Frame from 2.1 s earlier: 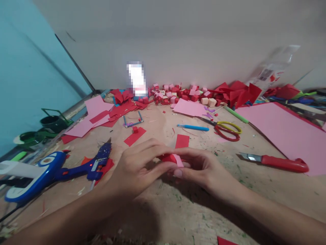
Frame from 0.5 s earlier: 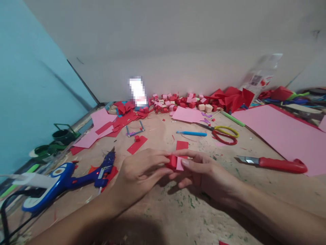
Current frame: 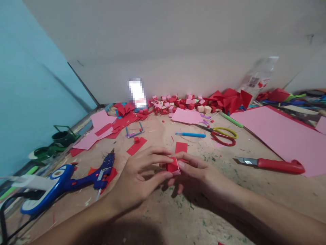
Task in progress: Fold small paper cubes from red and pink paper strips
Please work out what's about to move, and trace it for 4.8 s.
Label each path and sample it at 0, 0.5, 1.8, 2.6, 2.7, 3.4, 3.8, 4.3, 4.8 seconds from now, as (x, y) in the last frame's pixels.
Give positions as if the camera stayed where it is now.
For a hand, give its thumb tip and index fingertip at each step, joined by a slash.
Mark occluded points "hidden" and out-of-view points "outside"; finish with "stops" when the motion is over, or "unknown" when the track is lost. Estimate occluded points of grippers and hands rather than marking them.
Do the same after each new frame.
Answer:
left hand: (169, 171)/(175, 167) (164, 169)/(172, 171) (169, 176)/(178, 176) (171, 175)/(176, 171) (169, 175)/(175, 173) (170, 177)/(178, 180) (171, 178)/(179, 180) (171, 173)/(175, 170) (169, 174)/(175, 173)
right hand: (176, 163)/(170, 162) (174, 166)/(168, 166) (170, 176)/(165, 168) (170, 174)/(166, 168) (171, 173)/(166, 167) (171, 174)/(165, 168) (170, 171)/(166, 169) (174, 180)/(168, 166) (169, 186)/(162, 171)

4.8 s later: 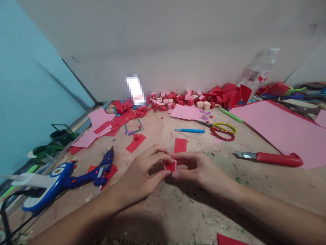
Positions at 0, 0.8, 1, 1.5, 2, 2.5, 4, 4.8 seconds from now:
small red and pink folded paper cube: (171, 166) (171, 168) (172, 167) (170, 167) (172, 167) (172, 166) (177, 165) (174, 164)
left hand: (168, 169)/(174, 169) (168, 166)/(171, 168) (168, 169)/(172, 168) (165, 172)/(168, 167) (166, 170)/(173, 170) (168, 171)/(173, 172) (172, 172)/(182, 170) (166, 171)/(177, 178)
right hand: (168, 181)/(161, 166) (171, 180)/(159, 171) (172, 178)/(159, 170) (171, 178)/(160, 166) (172, 179)/(159, 168) (170, 181)/(159, 172) (171, 177)/(166, 167) (171, 167)/(165, 168)

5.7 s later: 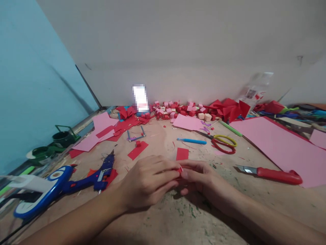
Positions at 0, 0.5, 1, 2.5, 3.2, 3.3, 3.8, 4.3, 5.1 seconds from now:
left hand: (176, 181)/(183, 178) (175, 174)/(182, 172) (175, 174)/(180, 173) (172, 176)/(177, 171) (174, 176)/(178, 176) (174, 173)/(178, 173) (174, 176)/(179, 175) (174, 174)/(179, 174) (173, 174)/(181, 173)
right hand: (178, 177)/(170, 170) (173, 188)/(167, 171) (175, 182)/(166, 171) (172, 184)/(165, 171) (174, 183)/(167, 172) (174, 183)/(167, 172) (172, 185)/(167, 175) (174, 182)/(168, 172) (174, 181)/(169, 173)

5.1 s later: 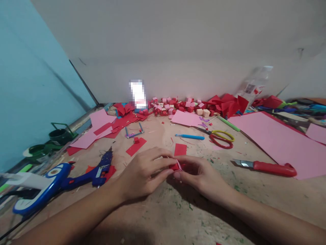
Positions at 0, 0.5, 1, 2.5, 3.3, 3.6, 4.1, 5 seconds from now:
left hand: (170, 169)/(178, 167) (168, 165)/(176, 164) (170, 165)/(173, 165) (171, 168)/(173, 165) (170, 165)/(174, 165) (171, 165)/(174, 159) (170, 164)/(177, 162) (171, 169)/(183, 164)
right hand: (171, 176)/(166, 168) (175, 164)/(172, 165) (171, 171)/(166, 167) (173, 176)/(168, 168) (172, 171)/(170, 165) (172, 171)/(170, 164) (172, 173)/(169, 165) (171, 172)/(167, 164)

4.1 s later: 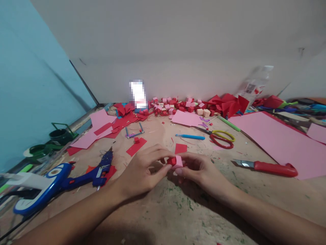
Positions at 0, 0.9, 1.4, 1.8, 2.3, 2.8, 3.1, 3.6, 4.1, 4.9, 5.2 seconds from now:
small red and pink folded paper cube: (176, 162) (175, 165) (174, 169) (175, 169) (177, 170) (177, 170) (177, 171) (177, 169) (175, 167) (175, 163) (174, 163)
left hand: (170, 164)/(177, 162) (172, 169)/(184, 164) (176, 174)/(180, 174) (174, 172)/(180, 174) (175, 177)/(183, 170) (175, 175)/(183, 168) (176, 176)/(184, 168) (174, 175)/(183, 167) (174, 173)/(182, 165) (171, 166)/(178, 160) (172, 167)/(178, 162)
right hand: (172, 173)/(170, 165) (172, 172)/(167, 164) (169, 181)/(164, 171) (170, 181)/(164, 173) (170, 174)/(167, 168) (172, 172)/(169, 167) (171, 173)/(169, 168) (172, 173)/(169, 166) (175, 171)/(170, 163) (174, 173)/(174, 161) (173, 172)/(176, 161)

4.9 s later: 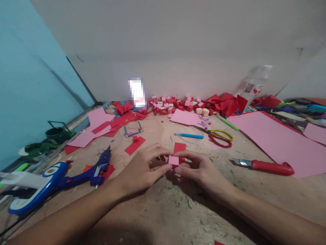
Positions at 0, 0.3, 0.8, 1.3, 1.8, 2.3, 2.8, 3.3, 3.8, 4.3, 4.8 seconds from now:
left hand: (170, 165)/(177, 159) (171, 166)/(176, 161) (171, 168)/(177, 161) (172, 172)/(170, 164) (173, 175)/(170, 167) (173, 176)/(174, 164) (173, 177)/(176, 163) (173, 170)/(176, 162) (172, 169)/(175, 164) (172, 169)/(176, 161) (172, 172)/(176, 158)
right hand: (173, 172)/(172, 160) (172, 171)/(174, 159) (174, 163)/(173, 156) (175, 165)/(176, 169) (175, 169)/(172, 170) (177, 172)/(179, 173) (175, 171)/(174, 172) (177, 170)/(176, 166) (174, 171)/(175, 169) (176, 169)/(173, 164) (174, 171)/(172, 166)

